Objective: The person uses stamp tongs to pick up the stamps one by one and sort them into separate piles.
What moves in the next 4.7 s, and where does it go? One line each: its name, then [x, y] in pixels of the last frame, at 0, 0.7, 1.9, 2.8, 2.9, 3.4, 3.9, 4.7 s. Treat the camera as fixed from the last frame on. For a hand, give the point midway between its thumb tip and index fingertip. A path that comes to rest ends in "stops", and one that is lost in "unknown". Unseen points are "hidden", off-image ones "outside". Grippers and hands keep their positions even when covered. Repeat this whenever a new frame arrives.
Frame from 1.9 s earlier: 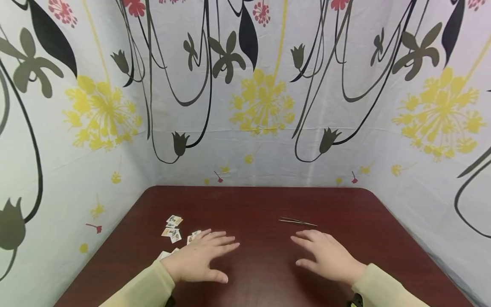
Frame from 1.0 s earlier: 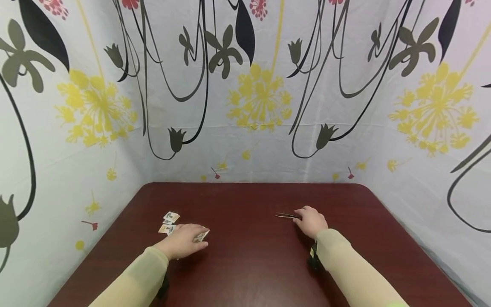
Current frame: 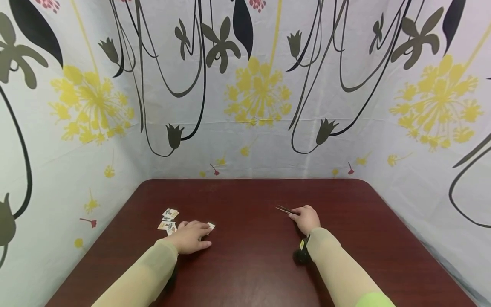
metal stamp tongs: [290, 211] [290, 212] [280, 220] [275, 234] [273, 234] [267, 233] [269, 234] [275, 237]
white illustrated postage stamp: [210, 227] [218, 226] [243, 233] [251, 237] [252, 237] [251, 237] [252, 237] [256, 236]
left hand: [216, 237] [223, 237] [245, 244] [253, 248] stops
right hand: [295, 214] [296, 213] [286, 222] [280, 236] [279, 236] [273, 235] [276, 237] [281, 238]

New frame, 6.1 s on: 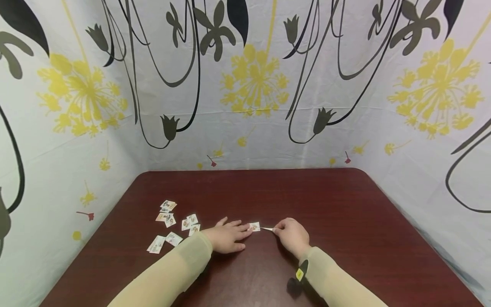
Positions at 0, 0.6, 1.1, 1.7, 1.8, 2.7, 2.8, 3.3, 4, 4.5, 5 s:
metal stamp tongs: [272, 229] [276, 218] [274, 207] [272, 204] [272, 205] [285, 209] [287, 209] [289, 212] [284, 219] [278, 223] [275, 227]
white illustrated postage stamp: [254, 227] [258, 215] [257, 205] stops
white illustrated postage stamp: [195, 229] [195, 229] [195, 230] [195, 231] [195, 231] [195, 231] [195, 231] [209, 232] [231, 233] [245, 233] [248, 233]
right hand: [279, 231] [282, 218] [281, 209] [279, 206] [279, 206] [292, 211] [294, 212] [296, 214] [291, 220] [285, 226] [281, 229]

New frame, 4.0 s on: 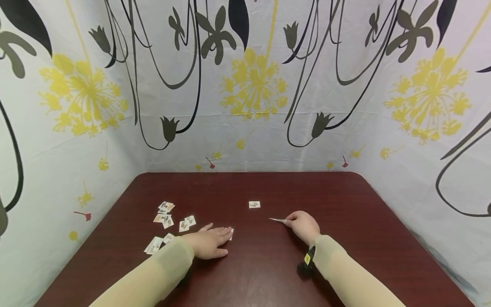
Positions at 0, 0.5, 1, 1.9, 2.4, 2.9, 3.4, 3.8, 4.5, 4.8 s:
metal stamp tongs: [282, 221] [276, 225] [272, 229] [265, 231] [265, 232] [267, 234] [265, 232] [266, 233] [269, 236] [271, 237]
white illustrated postage stamp: [229, 235] [243, 235] [246, 235] [247, 234] [248, 233] [249, 233] [250, 234] [250, 234] [253, 235] [254, 234]
left hand: [236, 243] [249, 245] stops
right hand: [289, 222] [283, 228] [279, 231] [272, 233] [273, 234] [275, 236] [273, 234] [274, 235] [277, 238] [278, 238]

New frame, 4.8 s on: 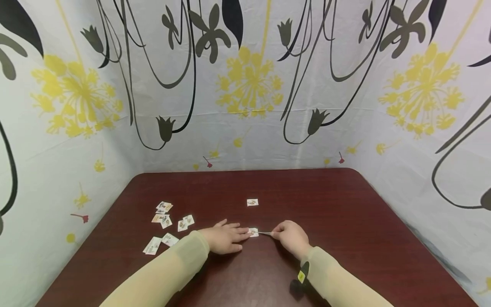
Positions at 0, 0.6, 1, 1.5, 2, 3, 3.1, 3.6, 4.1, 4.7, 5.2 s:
metal stamp tongs: [269, 234] [270, 233] [271, 228] [277, 218] [277, 209] [266, 208] [267, 208] [273, 210] [280, 216] [278, 220] [275, 223]
white illustrated postage stamp: [252, 232] [254, 232] [254, 226] [260, 216] [261, 206] [250, 206] stops
white illustrated postage stamp: [189, 220] [189, 220] [189, 220] [189, 220] [189, 220] [189, 220] [189, 220] [189, 220] [197, 221] [211, 223] [222, 226]
right hand: [277, 235] [276, 235] [278, 229] [284, 219] [284, 211] [272, 210] [273, 210] [281, 212] [288, 217] [285, 222] [282, 224]

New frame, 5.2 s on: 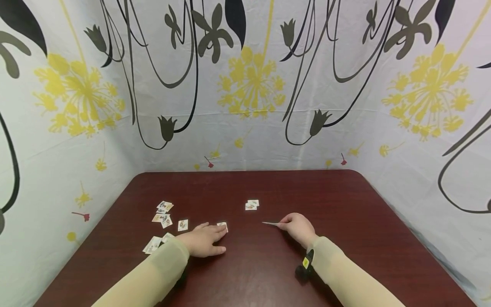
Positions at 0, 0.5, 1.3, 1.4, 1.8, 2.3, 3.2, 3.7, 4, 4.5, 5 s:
metal stamp tongs: [275, 224] [271, 226] [256, 228] [256, 228] [255, 229] [256, 228] [260, 235] stops
white illustrated postage stamp: [222, 227] [234, 231] [238, 231] [238, 232] [239, 232] [241, 232] stops
left hand: [231, 241] [242, 245] [247, 246] [247, 247] [246, 244] [243, 244] unknown
right hand: [283, 226] [278, 228] [264, 230] [263, 230] [262, 231] [263, 229] [267, 236] [269, 236] stops

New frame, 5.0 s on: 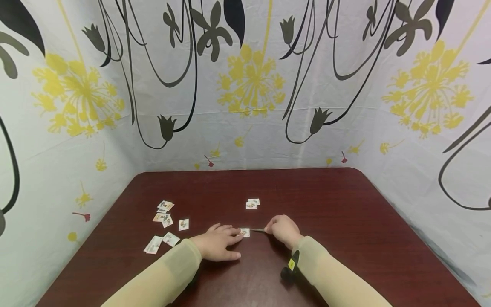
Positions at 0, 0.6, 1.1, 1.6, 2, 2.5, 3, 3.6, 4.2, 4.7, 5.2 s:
metal stamp tongs: [262, 230] [262, 232] [263, 233] [267, 233] [271, 231] [274, 227] [279, 219] [278, 211] [277, 207] [278, 208] [282, 215]
white illustrated postage stamp: [244, 233] [244, 232] [246, 233] [251, 232] [254, 231] [258, 227] [263, 217] [262, 208] stops
white illustrated postage stamp: [183, 224] [183, 224] [183, 224] [183, 224] [183, 224] [183, 224] [185, 224] [209, 227] [231, 232] [237, 234] [239, 233]
right hand: [271, 231] [270, 234] [272, 235] [274, 235] [278, 233] [282, 228] [287, 220] [284, 214] [283, 210] [285, 211] [290, 218]

